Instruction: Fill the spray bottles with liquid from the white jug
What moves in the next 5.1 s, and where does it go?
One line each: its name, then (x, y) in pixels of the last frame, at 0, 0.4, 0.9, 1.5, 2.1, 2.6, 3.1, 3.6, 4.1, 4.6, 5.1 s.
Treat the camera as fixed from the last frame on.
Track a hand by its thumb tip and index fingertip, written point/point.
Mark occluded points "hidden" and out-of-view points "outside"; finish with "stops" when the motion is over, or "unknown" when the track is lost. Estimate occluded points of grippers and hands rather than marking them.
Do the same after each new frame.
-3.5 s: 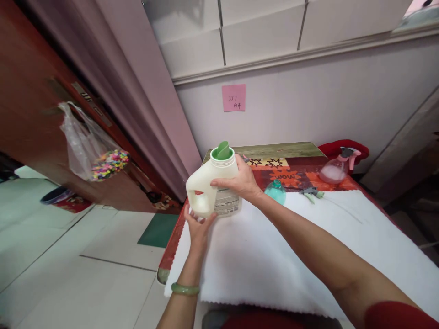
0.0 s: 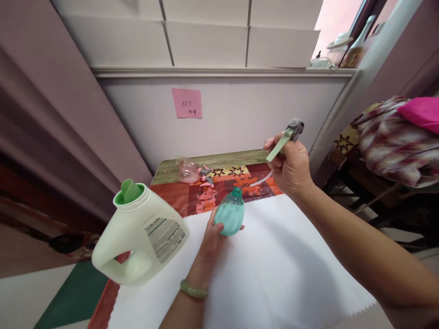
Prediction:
teal spray bottle body: (230, 214) (227, 215) (229, 217) (230, 223) (228, 219) (231, 217) (235, 215) (234, 217) (234, 215) (231, 217) (245, 213)
grey and green spray head: (289, 135) (272, 137) (245, 182) (247, 189) (245, 185) (254, 186) (255, 184) (256, 189) (258, 186) (240, 183) (265, 183)
left hand: (224, 223)/(224, 208) (218, 219)/(224, 206) (209, 216)/(234, 211) (210, 214)/(242, 223) (224, 226)/(223, 214) (217, 228)/(222, 207) (239, 235)/(227, 212) (216, 216)/(244, 219) (240, 235)/(224, 212) (244, 232)/(219, 217) (249, 232)/(226, 212)
right hand: (276, 136)/(278, 144) (258, 134)/(262, 147) (235, 178)/(228, 186) (238, 188)/(229, 194) (235, 183)/(232, 193) (242, 180)/(241, 192) (243, 181)/(243, 192) (244, 183)/(244, 195) (244, 180)/(243, 191) (227, 208)/(237, 190) (238, 221)/(252, 198)

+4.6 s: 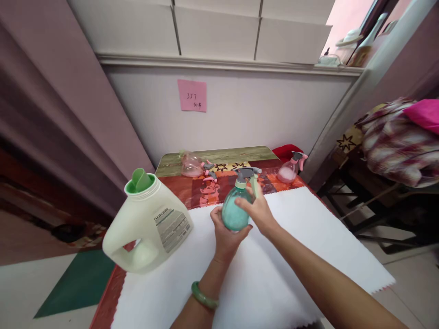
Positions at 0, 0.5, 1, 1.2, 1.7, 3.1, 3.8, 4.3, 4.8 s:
teal spray bottle body: (236, 209) (248, 206) (295, 183) (292, 182) (291, 186) stops
grey and green spray head: (247, 176) (271, 177) (314, 164) (308, 165) (306, 169) stops
clear pink spray bottle body: (191, 167) (191, 167) (191, 167) (191, 167) (191, 167) (210, 189) (230, 209) (233, 209) (235, 204)
grey and pink spray head: (209, 169) (209, 169) (209, 169) (209, 169) (209, 169) (232, 172) (250, 183) (261, 180) (265, 177)
left hand: (248, 224)/(224, 209) (252, 225)/(232, 204) (241, 223)/(231, 207) (240, 223)/(231, 207) (239, 223)/(229, 208) (207, 205)/(203, 201) (216, 208)/(232, 204) (239, 223)/(222, 208) (237, 222)/(225, 201)
right hand: (234, 199)/(242, 183) (243, 213)/(256, 191) (287, 186)/(306, 177) (284, 184)/(302, 176) (287, 191)/(295, 187) (231, 182)/(228, 176) (233, 183)/(233, 184) (246, 168)/(248, 183) (249, 166)/(245, 180)

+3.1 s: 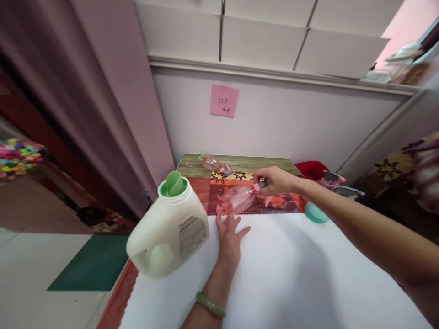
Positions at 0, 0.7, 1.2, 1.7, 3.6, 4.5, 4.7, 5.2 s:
white jug with green spout: (170, 228) (170, 228) (170, 228) (170, 228) (170, 228) (182, 237) (186, 239) (210, 281)
clear pink spray bottle body: (237, 198) (261, 226) (266, 228) (268, 222) (265, 219) stops
grey and pink spray head: (261, 184) (285, 200) (299, 199) (304, 197) (287, 206) stops
left hand: (232, 215)/(225, 209) (243, 221)/(258, 219) (266, 243)/(253, 225) (269, 244)/(252, 215) (281, 237)/(259, 209) unknown
right hand: (259, 194)/(257, 188) (267, 197)/(264, 198) (285, 183)/(282, 200) (290, 182)/(279, 196) (300, 242)/(302, 226) (270, 303)/(264, 287) (252, 304)/(254, 242) (235, 276)/(230, 233)

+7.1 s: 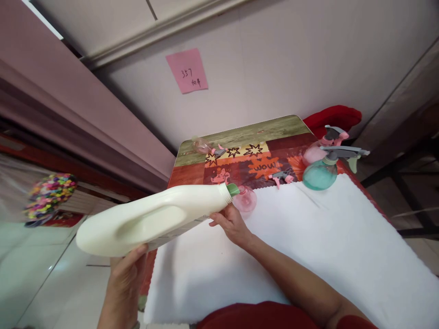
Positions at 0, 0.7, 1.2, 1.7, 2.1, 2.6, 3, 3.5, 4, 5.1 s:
white jug with green spout: (156, 219) (151, 221) (149, 221) (150, 220) (150, 219) (148, 220) stops
left hand: (148, 238)/(135, 220) (145, 240)/(131, 222) (144, 239)/(126, 216) (145, 239)/(124, 217) (146, 237)/(127, 215) (145, 237)/(125, 213) (145, 239)/(124, 214) (145, 240)/(125, 215) (144, 240)/(128, 217) (145, 240)/(123, 214)

